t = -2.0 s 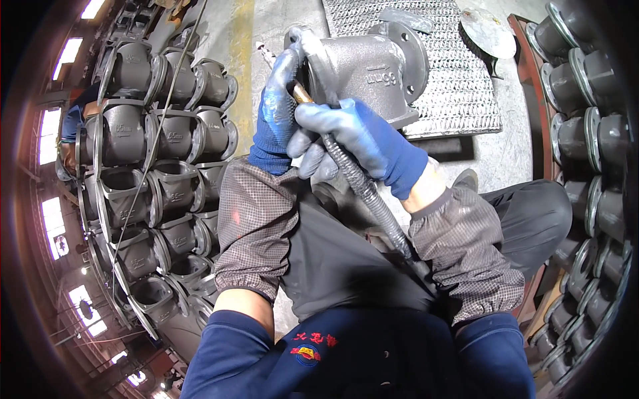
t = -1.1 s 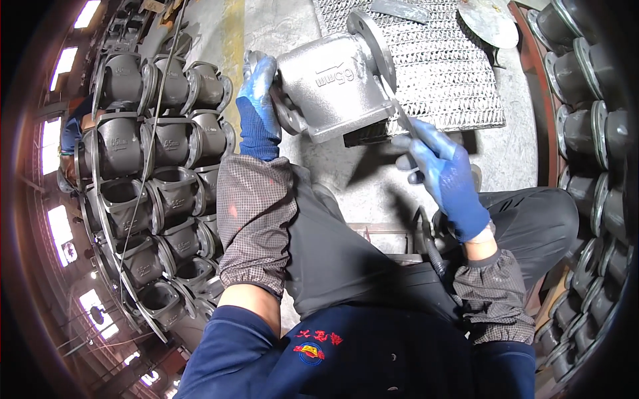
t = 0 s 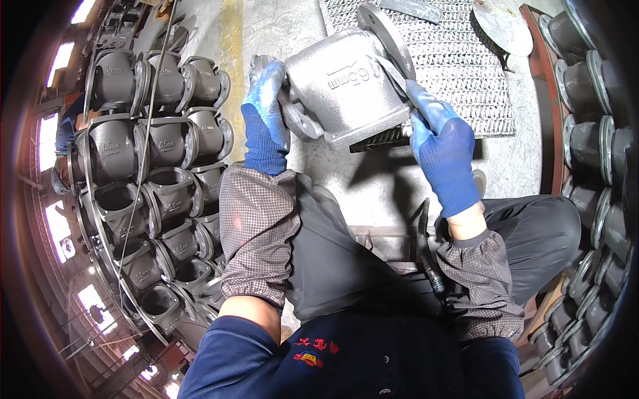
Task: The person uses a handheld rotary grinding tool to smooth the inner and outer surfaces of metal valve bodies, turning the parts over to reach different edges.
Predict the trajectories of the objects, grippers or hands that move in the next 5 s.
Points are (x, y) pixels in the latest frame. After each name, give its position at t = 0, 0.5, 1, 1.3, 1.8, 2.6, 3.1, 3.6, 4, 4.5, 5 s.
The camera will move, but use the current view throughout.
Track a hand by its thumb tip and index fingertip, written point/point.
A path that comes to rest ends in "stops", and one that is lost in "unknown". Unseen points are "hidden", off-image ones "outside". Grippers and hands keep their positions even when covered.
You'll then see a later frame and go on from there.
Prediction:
grey cast metal valve body: (341, 84) (342, 84) (342, 83) (338, 84) (340, 82) (344, 82) (341, 84) (366, 80) (413, 82) (430, 108) (409, 93)
flat metal file: (407, 92) (407, 92) (408, 92) (404, 91) (403, 91) hidden hidden (535, 173) (543, 173) (540, 149) (488, 93)
left hand: (290, 80)/(281, 64) (291, 82)/(285, 64) (288, 81)/(284, 64) (279, 82)/(280, 66) (273, 69)/(284, 68) (276, 64)/(288, 67) (275, 67)/(283, 64) (304, 41)/(310, 40) (422, 52)/(375, 13) (386, 122)/(446, 105) (314, 47)/(332, 59)
right hand: (424, 112)/(415, 86) (425, 113)/(407, 83) (426, 108)/(406, 80) (421, 109)/(404, 80) (421, 111)/(402, 84) (455, 63)/(455, 39) (409, 61)/(415, 52) (563, 94)/(520, 80) (565, 97)/(528, 91) (552, 85)/(521, 78) (474, 44)/(459, 55)

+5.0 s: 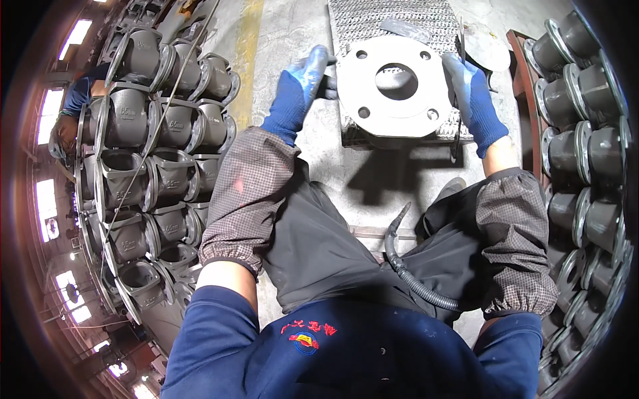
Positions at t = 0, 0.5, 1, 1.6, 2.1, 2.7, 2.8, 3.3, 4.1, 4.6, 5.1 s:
grey cast metal valve body: (393, 92) (349, 103) (375, 105) (379, 94) (469, 175) (576, 293) (581, 286) (585, 272) (587, 267) hidden hidden
flat metal file: (460, 95) (393, 56) (417, 80) (435, 102) (515, 233) (573, 340) (579, 333) (581, 323) (468, 268) hidden hidden
left hand: (322, 50)/(335, 63) (293, 59)/(320, 66) (332, 72)/(342, 59) (350, 60)/(354, 59) (485, 148)/(465, 146) (586, 300)/(580, 299) (583, 303)/(579, 300) (580, 282)/(572, 279) (363, 194)/(353, 197) (395, 191)/(386, 185) (385, 189)/(378, 188)
right hand: (448, 54)/(437, 65) (369, 61)/(368, 57) (417, 81)/(411, 69) (430, 78)/(431, 79) (534, 196)/(524, 197) (580, 319)/(584, 315) (584, 315)/(586, 311) (585, 317)/(589, 307) (466, 268)/(456, 269) (471, 245)/(475, 245) (468, 193)/(465, 193)

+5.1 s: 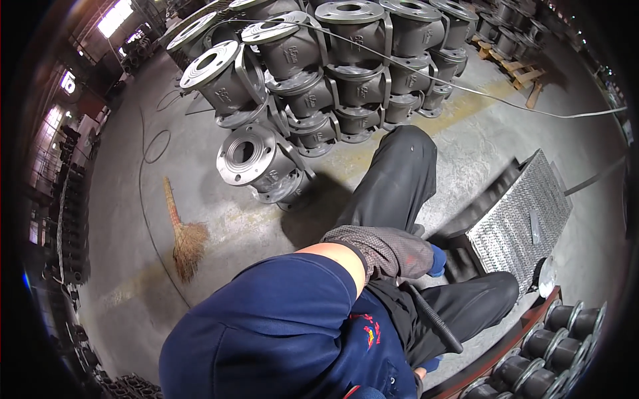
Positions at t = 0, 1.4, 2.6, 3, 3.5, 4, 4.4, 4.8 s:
grey cast metal valve body: (354, 36) (354, 36) (354, 36) (366, 32) (367, 37) (401, 63) (453, 138) (510, 175)
flat metal file: hidden (500, 228) (435, 66) (426, 51) (417, 47) (470, 85) (487, 130) (521, 196)
left hand: (445, 272)/(438, 267) (229, 90)/(227, 88) (373, 30)/(371, 28) (380, 30)/(368, 12) (384, 33)/(372, 20) (414, 76)/(428, 51) (456, 135)/(461, 117) (515, 187)/(524, 170)
right hand: (453, 329)/(449, 327) (565, 180)/(545, 145) (456, 33)/(447, 32) (416, 29)/(411, 31) (406, 32)/(403, 31) (442, 69)/(451, 67) (474, 123)/(478, 123) (535, 186)/(540, 182)

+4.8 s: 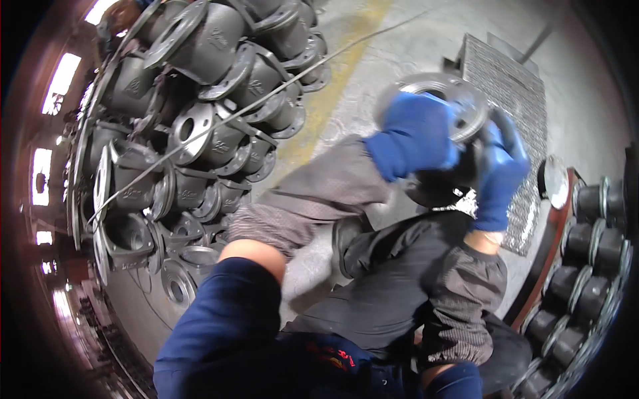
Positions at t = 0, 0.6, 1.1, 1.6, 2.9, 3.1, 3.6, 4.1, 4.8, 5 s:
grey cast metal valve body: (439, 140) (502, 173) (506, 190) (492, 180) (485, 167) (485, 167) (495, 172) (497, 180) (488, 184) (488, 184)
rotary grinder with black hose: (413, 305) (413, 305) (413, 305) (413, 305) (413, 305) (413, 305) (413, 305) (413, 305) (413, 305) (435, 305)
flat metal file: (473, 147) (544, 193) (540, 235) (547, 245) (545, 276) (548, 273) (528, 227) (521, 249) (545, 272) (542, 271)
left hand: (456, 147)/(459, 110) (514, 216)/(527, 193) (442, 177)/(436, 167) (494, 117)/(466, 116) (503, 114)/(482, 102) (505, 113)/(482, 102) (509, 117)/(487, 103) (503, 116)/(488, 103) (409, 252)/(394, 258) (438, 268)/(433, 288)
right hand: (487, 126)/(492, 113) (537, 195)/(538, 181) (567, 190)/(544, 192) (561, 217)/(554, 205) (528, 240)/(536, 211) (530, 236)/(539, 211) (530, 199)/(522, 195) (540, 208)/(527, 212) (569, 241)/(554, 225) (555, 238)/(536, 237)

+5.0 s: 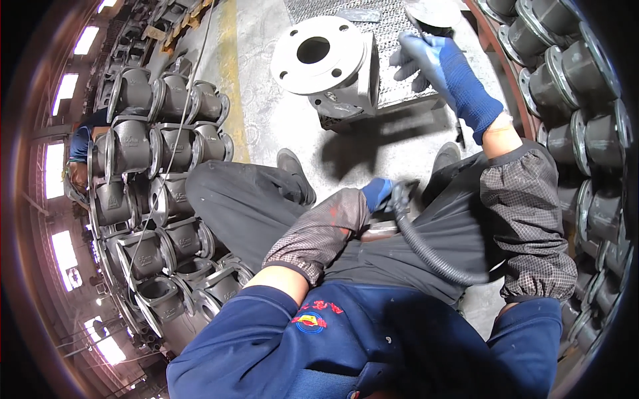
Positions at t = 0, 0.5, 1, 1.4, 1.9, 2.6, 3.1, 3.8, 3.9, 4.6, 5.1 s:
rotary grinder with black hose: (399, 198) (410, 177) (400, 158) (388, 157) (385, 136) (396, 119) (420, 101) (426, 104) (422, 105) stops
flat metal file: (441, 75) (401, 121) (399, 129) (395, 138) hidden hidden (443, 90) (446, 93) (443, 93) (439, 89) (438, 91)
left hand: (395, 167)/(409, 187) (425, 171)/(424, 172) (363, 155)/(388, 169) (355, 122)/(385, 122) (347, 105)/(379, 103) (396, 113)/(416, 117) (416, 100)/(421, 94) (428, 111)/(426, 99) (428, 114)/(423, 102) (425, 110)/(421, 97) (432, 112)/(424, 100)
right hand: (403, 37)/(398, 58) (405, 130)/(421, 134) (395, 164)/(392, 140) (387, 173)/(382, 148) (400, 168)/(393, 154) (392, 122)/(390, 141) (425, 100)/(417, 114) (429, 103)/(427, 120) (426, 102)/(424, 119) stops

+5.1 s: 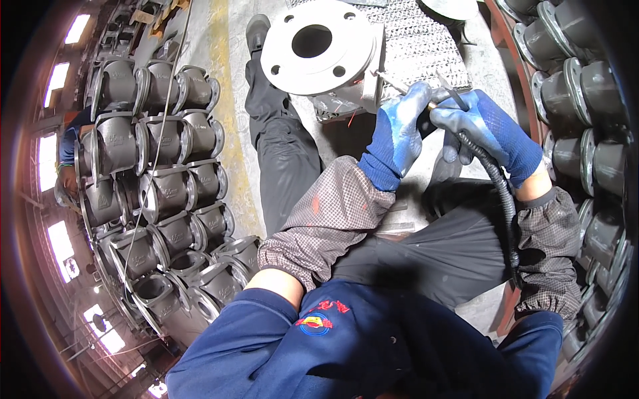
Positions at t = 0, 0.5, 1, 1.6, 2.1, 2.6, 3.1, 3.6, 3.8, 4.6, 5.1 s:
grey cast metal valve body: (323, 59) (323, 59) (323, 59) (323, 59) (323, 59) (323, 59) (332, 55) (394, 87) (392, 92) (337, 57) (347, 60)
rotary grinder with black hose: (431, 107) (430, 107) (431, 106) (414, 95) (392, 115) (393, 129) (420, 206) stops
flat metal file: (456, 98) (457, 99) (458, 98) (442, 119) (418, 138) (409, 136) (393, 117) (457, 129) (463, 112) (400, 62) (456, 90)
left hand: (446, 118)/(438, 105) (448, 117)/(438, 103) (443, 113)/(437, 102) (420, 81)/(426, 81) (370, 76)/(392, 68) (349, 97)/(367, 100) (284, 1)/(268, 7) (393, 33)/(374, 43) (398, 43)/(385, 48) (329, 60)/(307, 36) (321, 63)/(291, 39)
right hand: (440, 108)/(435, 125) (441, 111)/(433, 119) (439, 113)/(435, 123) (408, 114)/(427, 110) (386, 139)/(376, 153) (381, 150)/(374, 155) (392, 128)/(390, 136) (454, 82)/(438, 83) (456, 79)/(444, 80) (374, 26)/(355, 18) (438, 45)/(431, 49)

